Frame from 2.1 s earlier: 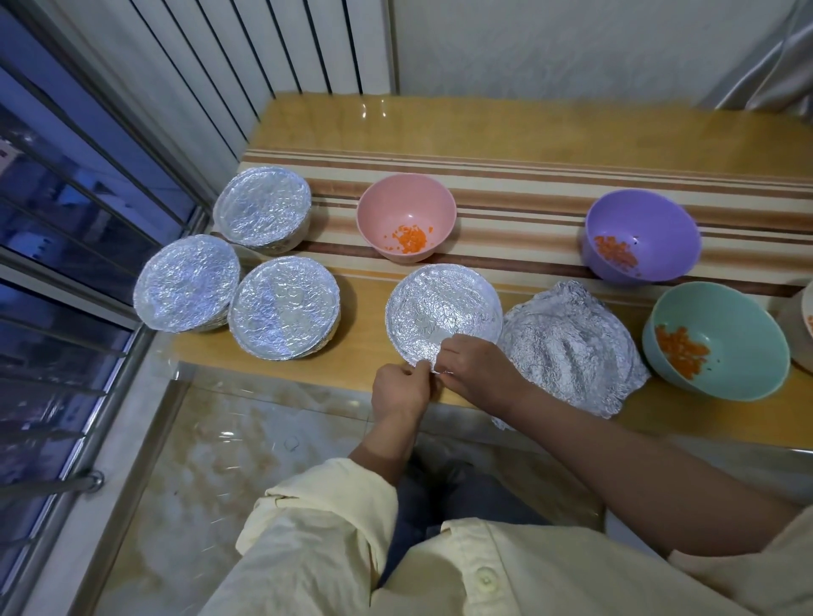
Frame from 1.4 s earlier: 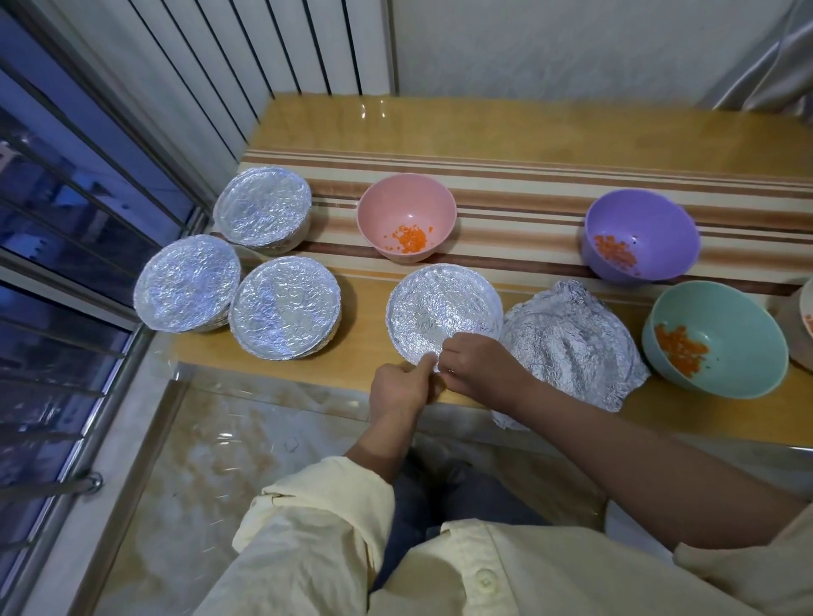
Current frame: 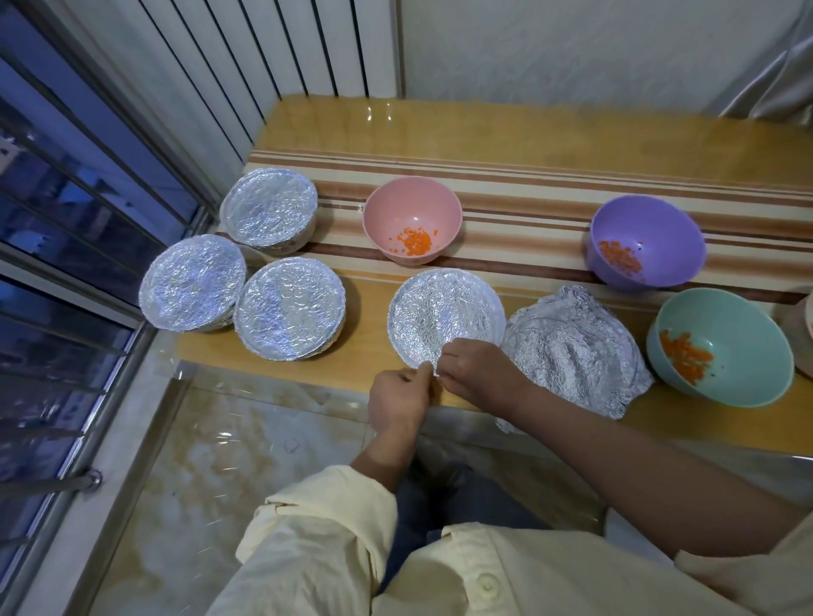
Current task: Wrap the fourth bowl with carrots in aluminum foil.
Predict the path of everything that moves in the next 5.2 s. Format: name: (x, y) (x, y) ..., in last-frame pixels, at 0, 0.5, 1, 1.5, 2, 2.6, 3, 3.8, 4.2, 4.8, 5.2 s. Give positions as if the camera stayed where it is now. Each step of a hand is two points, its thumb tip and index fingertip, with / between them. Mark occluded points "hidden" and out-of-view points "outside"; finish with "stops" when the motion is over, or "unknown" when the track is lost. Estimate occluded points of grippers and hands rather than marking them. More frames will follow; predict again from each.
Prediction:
left hand: (429, 357)/(431, 393) (422, 362)/(422, 389) (413, 356)/(412, 379) (425, 359)/(434, 386) (421, 361)/(430, 387) (435, 363)/(443, 391) (425, 368)/(440, 380) (423, 349)/(433, 376) (432, 357)/(446, 384) (423, 352)/(440, 381) (432, 354)/(437, 382)

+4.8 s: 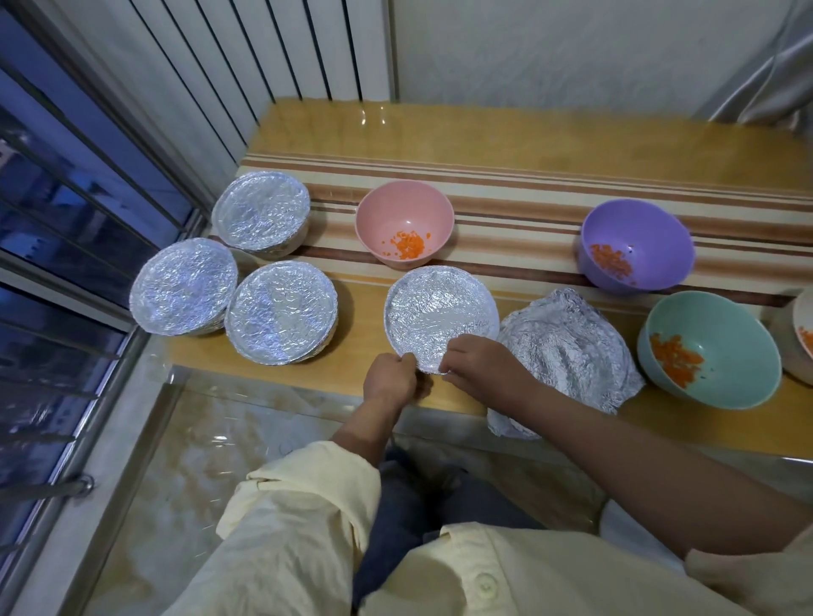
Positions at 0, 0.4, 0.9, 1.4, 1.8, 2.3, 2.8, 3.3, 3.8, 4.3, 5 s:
foil-covered bowl: (441, 316) (441, 316) (439, 316) (441, 316) (444, 320) (440, 342) (441, 344) (444, 348) (445, 349) (445, 351) (439, 345)
left hand: (415, 356)/(431, 384) (423, 358)/(429, 386) (422, 359)/(422, 383) (430, 365)/(442, 391) (415, 368)/(414, 392) (397, 343)/(388, 388) (387, 321)/(398, 312) (400, 311)/(405, 305) (394, 312)/(410, 312) (395, 312)/(410, 318) (383, 315)/(397, 321)
right hand: (451, 381)/(450, 373) (447, 377)/(444, 373) (444, 387)/(442, 369) (448, 377)/(451, 376) (433, 382)/(437, 385) (496, 303)/(494, 299) (474, 304)/(463, 295) (468, 284)/(458, 279) (442, 288)/(433, 300) (444, 285)/(431, 295) (446, 283)/(437, 275)

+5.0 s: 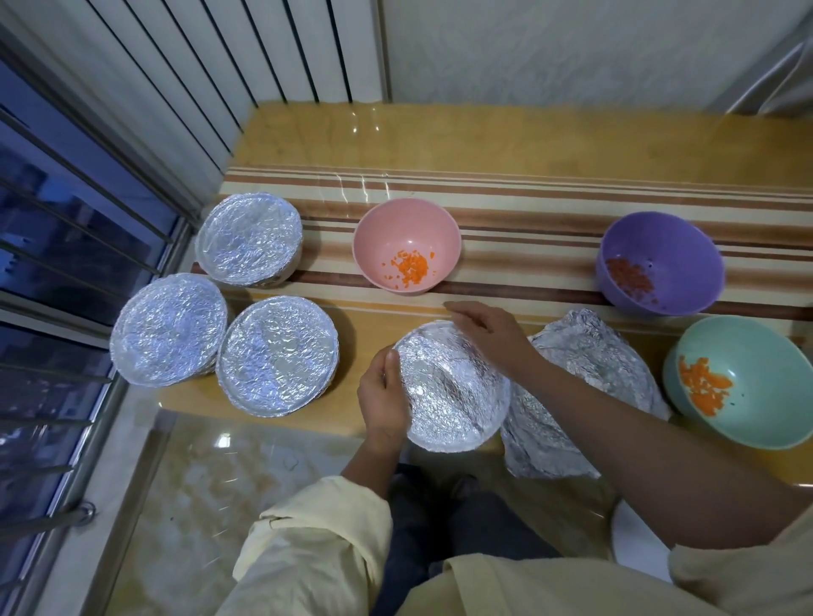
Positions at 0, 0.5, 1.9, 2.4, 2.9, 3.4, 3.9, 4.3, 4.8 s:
foil-covered bowl: (451, 385) (445, 382) (433, 379) (432, 381) (430, 382) (454, 366) (527, 304) (527, 286) (562, 298)
pink bowl with carrots: (406, 245) (406, 245) (406, 245) (406, 245) (406, 245) (406, 245) (406, 246) (401, 250) (436, 358)
left hand: (389, 353)/(404, 357) (389, 349)/(395, 333) (369, 370)/(377, 355) (369, 374)/(384, 369) (373, 369)/(385, 356) (394, 353)/(410, 348) (393, 280)/(410, 286) (390, 277)/(383, 277) (395, 354)/(393, 336)
right hand: (457, 317)/(445, 306) (488, 344)/(477, 330) (487, 329)/(482, 315) (491, 367)/(479, 347) (480, 355)/(464, 345) (492, 348)/(477, 347) (573, 305)/(545, 304) (570, 290)/(537, 291) (614, 310)/(576, 307)

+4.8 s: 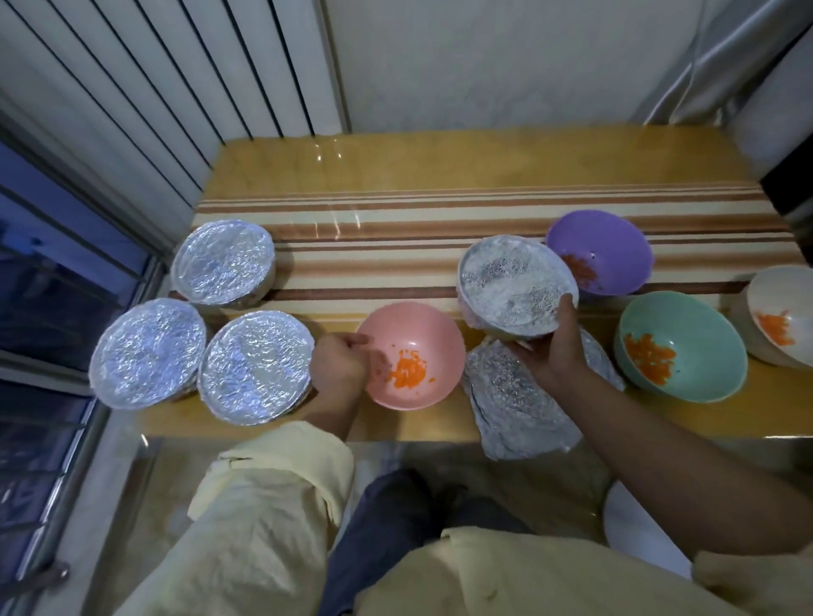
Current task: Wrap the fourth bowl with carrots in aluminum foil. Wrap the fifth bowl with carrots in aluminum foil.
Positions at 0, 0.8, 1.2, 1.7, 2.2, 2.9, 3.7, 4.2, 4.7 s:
foil-covered bowl: (516, 288) (432, 237) (371, 244) (352, 250) stops
pink bowl with carrots: (409, 356) (416, 376) (416, 376) (415, 376) (412, 372) (417, 373) (430, 379) (434, 381) (429, 386)
aluminum foil sheet: (523, 400) (523, 400) (523, 400) (523, 400) (551, 364) (552, 366) (476, 298) (436, 368) (431, 379)
left hand: (370, 353)/(367, 338) (397, 274)/(409, 260) (341, 275)/(351, 263) (336, 276)/(340, 282) (374, 332)/(368, 345) (360, 364)/(364, 372) (376, 375)/(385, 393) (386, 382)/(374, 381) (372, 388)/(376, 402)
right hand: (558, 293)/(529, 295) (465, 237)/(464, 244) (411, 265)/(410, 268) (422, 323)/(412, 327) (476, 346)/(488, 337) (484, 424)/(503, 385) (477, 359)/(485, 355) (450, 429)/(452, 421) (484, 354)/(505, 373)

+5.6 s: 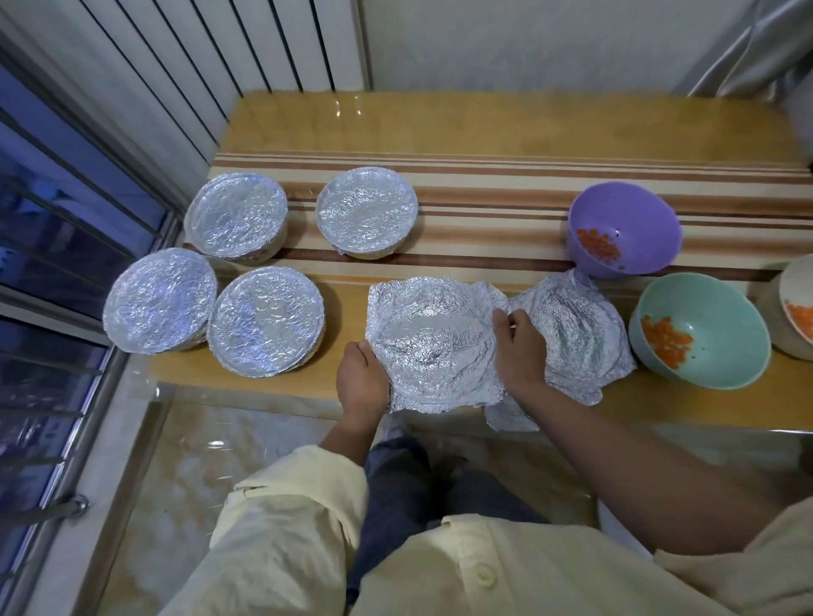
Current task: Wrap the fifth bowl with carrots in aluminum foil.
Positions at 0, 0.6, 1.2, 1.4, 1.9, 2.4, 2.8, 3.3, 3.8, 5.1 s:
pink bowl with carrots: (432, 347) (437, 345) (437, 345) (435, 345) (438, 345) (437, 343) (438, 338) (445, 337) (430, 336) (436, 333)
aluminum foil sheet: (433, 343) (448, 342) (436, 337) (437, 333) (437, 334) (437, 335) (438, 332) (452, 332) (433, 316) (434, 325)
left hand: (357, 340)/(366, 355) (437, 334)/(428, 302) (435, 339)/(421, 302) (431, 336)/(407, 299) (400, 325)/(388, 302) (395, 322)/(382, 304) (390, 331)/(371, 315) (414, 319)/(392, 291) (431, 318)/(404, 293) (372, 314)/(369, 302)
right hand: (498, 310)/(501, 335) (499, 308)/(499, 334) (445, 324)/(458, 291) (455, 316)/(470, 287) (479, 305)/(471, 293) (485, 306)/(474, 326) (498, 333)/(496, 320) (508, 311)/(512, 284) (445, 308)/(452, 279) (495, 321)/(492, 309)

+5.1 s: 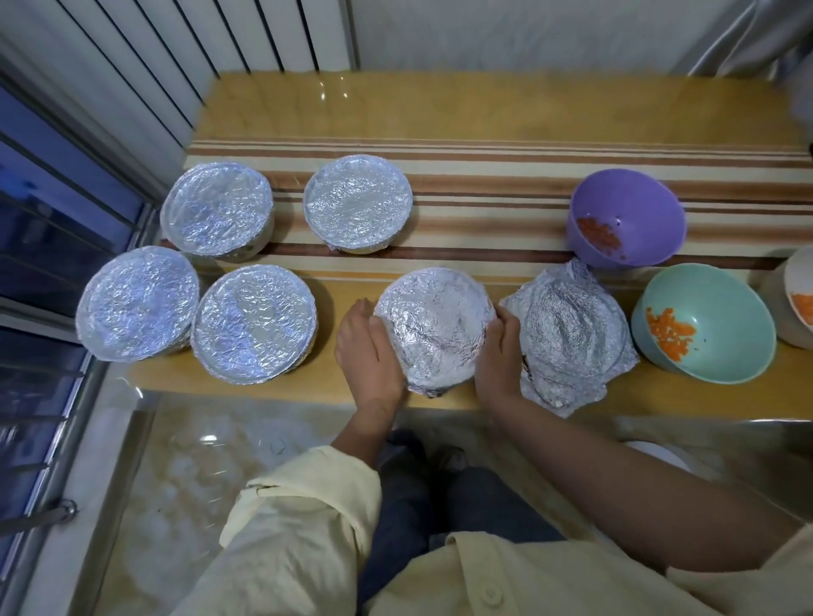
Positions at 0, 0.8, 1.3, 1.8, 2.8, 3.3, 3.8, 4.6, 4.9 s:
left hand: (368, 315)/(364, 301) (396, 314)/(383, 289) (367, 322)/(385, 311) (352, 335)/(356, 325) (394, 363)/(397, 381) (396, 371)/(393, 379) (397, 367)/(404, 378) (399, 365)/(403, 374) (398, 351)/(390, 370)
right hand: (497, 318)/(493, 304) (453, 284)/(447, 267) (464, 282)/(466, 303) (417, 372)/(420, 362) (425, 404)/(430, 394) (422, 394)/(438, 400) (424, 389)/(434, 393) (423, 401)/(426, 386) (435, 390)/(437, 388)

